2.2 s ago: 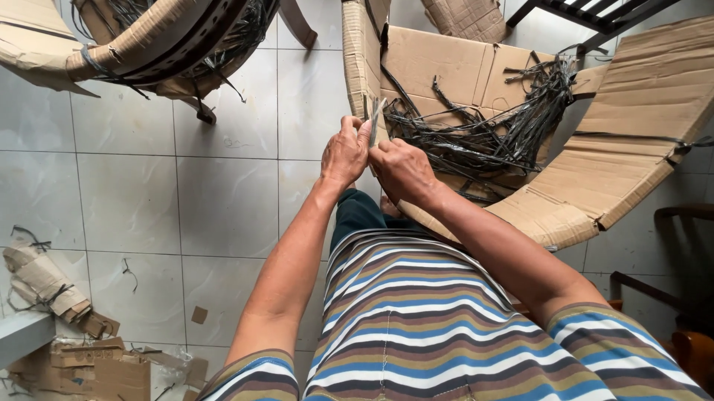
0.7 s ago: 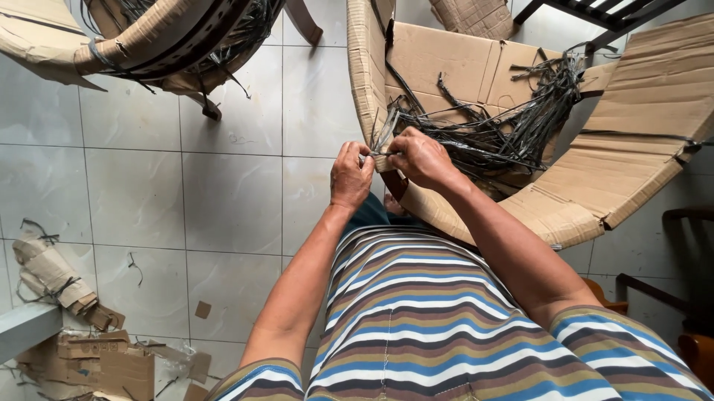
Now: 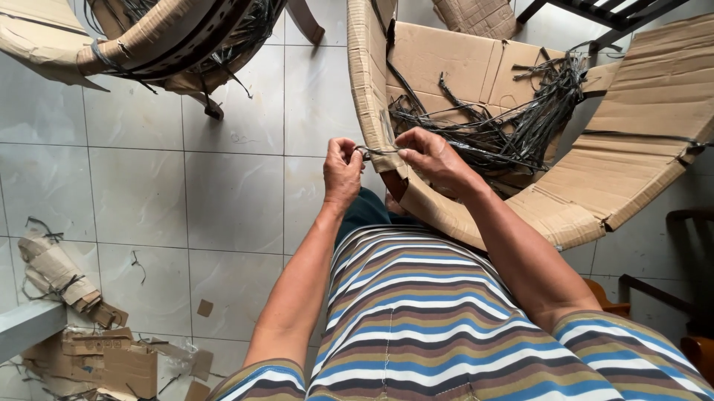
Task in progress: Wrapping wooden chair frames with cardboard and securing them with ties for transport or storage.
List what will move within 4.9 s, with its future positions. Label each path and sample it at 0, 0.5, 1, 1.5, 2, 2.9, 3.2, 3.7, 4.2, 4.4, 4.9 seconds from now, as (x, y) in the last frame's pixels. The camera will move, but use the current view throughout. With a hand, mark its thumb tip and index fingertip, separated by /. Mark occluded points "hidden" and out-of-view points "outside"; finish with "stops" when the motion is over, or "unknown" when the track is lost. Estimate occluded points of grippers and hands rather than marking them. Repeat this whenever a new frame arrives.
black plastic tie strip: (377, 151) (380, 122) (366, 133) (377, 137) (382, 140) (369, 119) (380, 117) (379, 150) (380, 151) (378, 154) (388, 150)
left hand: (358, 151)/(353, 146) (365, 138)/(371, 131) (375, 126)/(386, 135) (380, 129)/(388, 142) (383, 132)/(379, 150) (373, 113)/(378, 130) (380, 112)/(378, 123) (379, 163)/(374, 151) (375, 156)/(369, 161) (356, 164)/(350, 175) (354, 137)/(357, 156)
right hand: (401, 153)/(396, 140) (416, 121)/(402, 105) (405, 87)/(404, 60) (399, 120)/(403, 128) (402, 135)/(395, 113) (378, 145)/(374, 142) (388, 149)/(387, 151) (382, 153)/(381, 156) (391, 142)/(391, 143) (410, 143)/(409, 147) (434, 124)/(432, 139)

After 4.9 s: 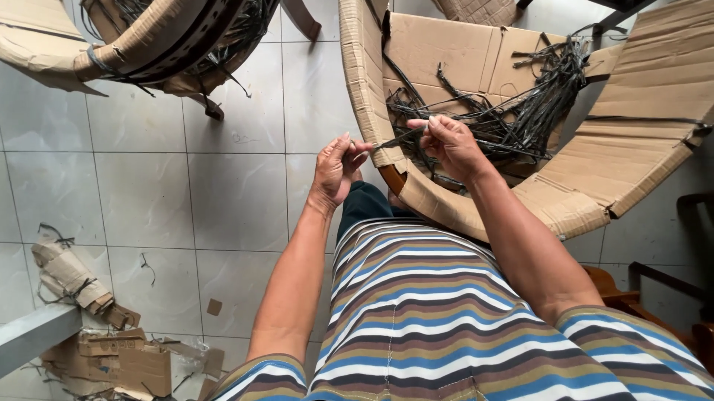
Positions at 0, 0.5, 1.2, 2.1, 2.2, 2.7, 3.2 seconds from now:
black plastic tie strip: (384, 145) (382, 144) (388, 141) (380, 129) (378, 130) (376, 128) (372, 134)
left hand: (349, 133)/(352, 152) (376, 153)/(362, 148) (381, 134)/(379, 124) (386, 127)/(388, 128) (382, 126)/(383, 129) (376, 142)/(367, 115) (374, 143)/(369, 121)
right hand: (429, 116)/(428, 131) (426, 99)/(421, 112) (436, 110)/(433, 123) (389, 128)/(383, 131) (388, 129)/(380, 131) (378, 133)/(381, 128) (381, 139)/(380, 139)

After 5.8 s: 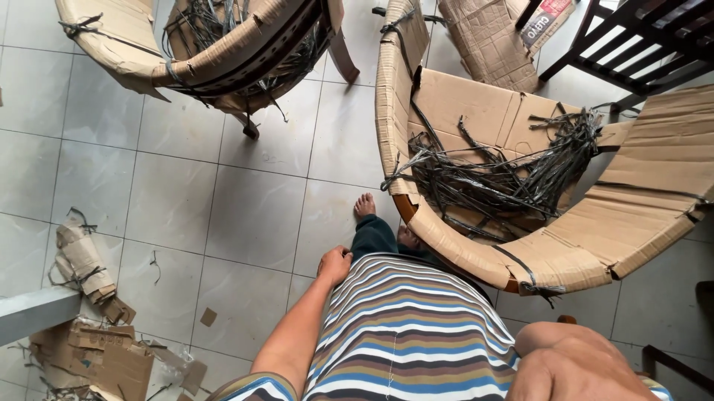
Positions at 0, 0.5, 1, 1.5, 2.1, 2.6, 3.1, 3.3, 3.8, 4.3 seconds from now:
black plastic tie strip: hidden hidden hidden hidden hidden hidden hidden hidden (441, 151) (459, 138)
left hand: (350, 254)/(349, 254) (344, 257)/(342, 258) (323, 258)/(324, 258) (282, 263)/(285, 264) (301, 205)/(303, 204) (387, 105)/(363, 83) (392, 107)/(367, 91) stops
right hand: outside/(445, 397) (436, 224)/(461, 185) (410, 236)/(441, 197) (401, 221)/(438, 197) (406, 222)/(431, 215) (414, 212)/(436, 196) (455, 165)/(454, 162) (448, 154)/(447, 149) (433, 154)/(440, 149) (456, 141)/(457, 137)

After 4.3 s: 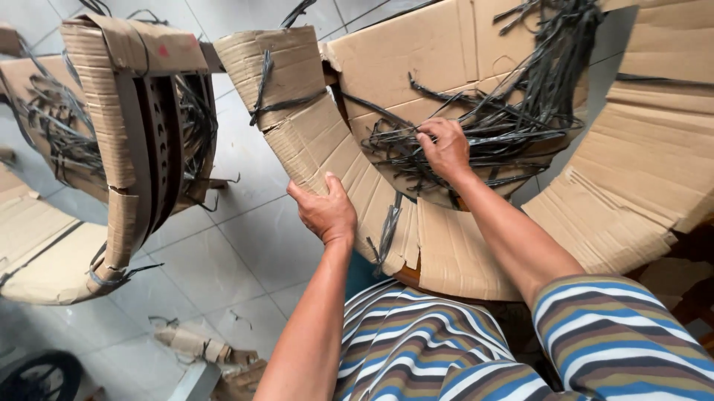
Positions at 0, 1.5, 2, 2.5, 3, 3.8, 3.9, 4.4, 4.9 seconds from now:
black plastic tie strip: (422, 130) (349, 238) (412, 233) (381, 319) (408, 326) (479, 196) (472, 204) (460, 198) (458, 199)
left hand: (330, 178)/(291, 178) (141, 267)/(167, 254) (208, 255)/(224, 257) (376, 320)/(376, 317) (330, 333)/(338, 331) (397, 329)/(400, 321) (415, 308)/(417, 304) (460, 252)/(459, 253) (468, 277)/(461, 276)
right hand: (421, 137)/(420, 131) (525, 207)/(530, 224) (607, 203)/(612, 225) (390, 337)/(374, 309) (493, 321)/(486, 320) (479, 197)/(474, 192) (470, 203)/(465, 199) (462, 207)/(459, 207) (462, 208)/(457, 209)

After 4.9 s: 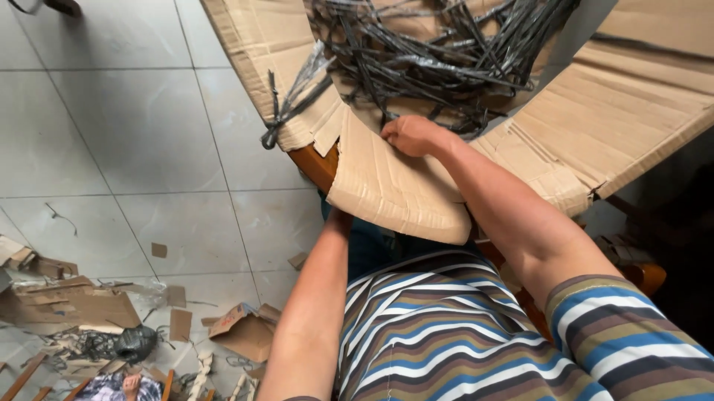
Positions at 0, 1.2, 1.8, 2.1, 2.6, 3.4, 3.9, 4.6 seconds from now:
black plastic tie strip: (386, 127) (409, 155) (421, 209) (402, 214) (391, 235) (395, 236) (378, 232) (375, 234)
left hand: (367, 218)/(360, 217) (343, 231)/(346, 236) (365, 285)/(370, 289) (387, 258)/(392, 252) (398, 247)/(399, 242) (395, 248)/(400, 242) (375, 220)/(377, 228) (352, 212)/(370, 220)
right hand: (387, 138)/(381, 141) (456, 165)/(454, 170) (458, 194)/(458, 196) (426, 242)/(429, 234) (402, 260)/(411, 258) (403, 235)/(391, 219) (394, 241)/(392, 242) (385, 251)/(379, 248)

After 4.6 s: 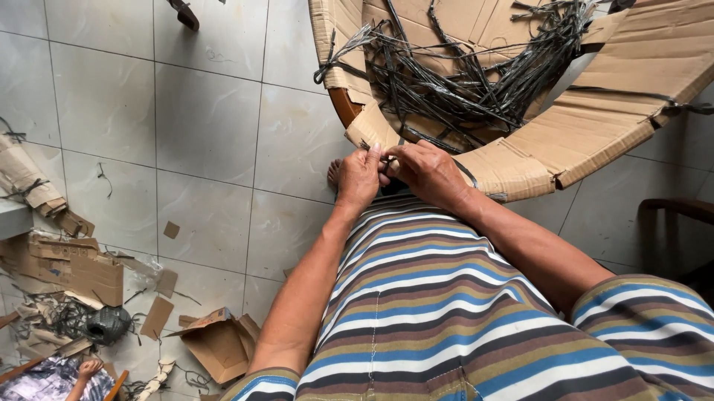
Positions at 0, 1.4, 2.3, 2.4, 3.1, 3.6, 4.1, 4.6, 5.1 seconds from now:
black plastic tie strip: (386, 159) (394, 165) (399, 167) (398, 166) (404, 154) (404, 152) (401, 156) (390, 157) (392, 170)
left hand: (372, 145)/(384, 162) (398, 176)/(385, 168) (389, 193)/(380, 200) (392, 190)/(386, 195) (406, 163)/(412, 156) (408, 158)/(408, 154) (401, 153)/(401, 153) (390, 160)/(381, 151) (380, 182)/(376, 172)
right hand: (392, 165)/(388, 157) (395, 169)/(398, 167) (408, 148)/(411, 151) (408, 148)/(410, 152) (408, 147)/(410, 151) (408, 154)/(403, 153) (412, 155)/(408, 152) (396, 170)/(393, 162) (401, 156)/(405, 160)

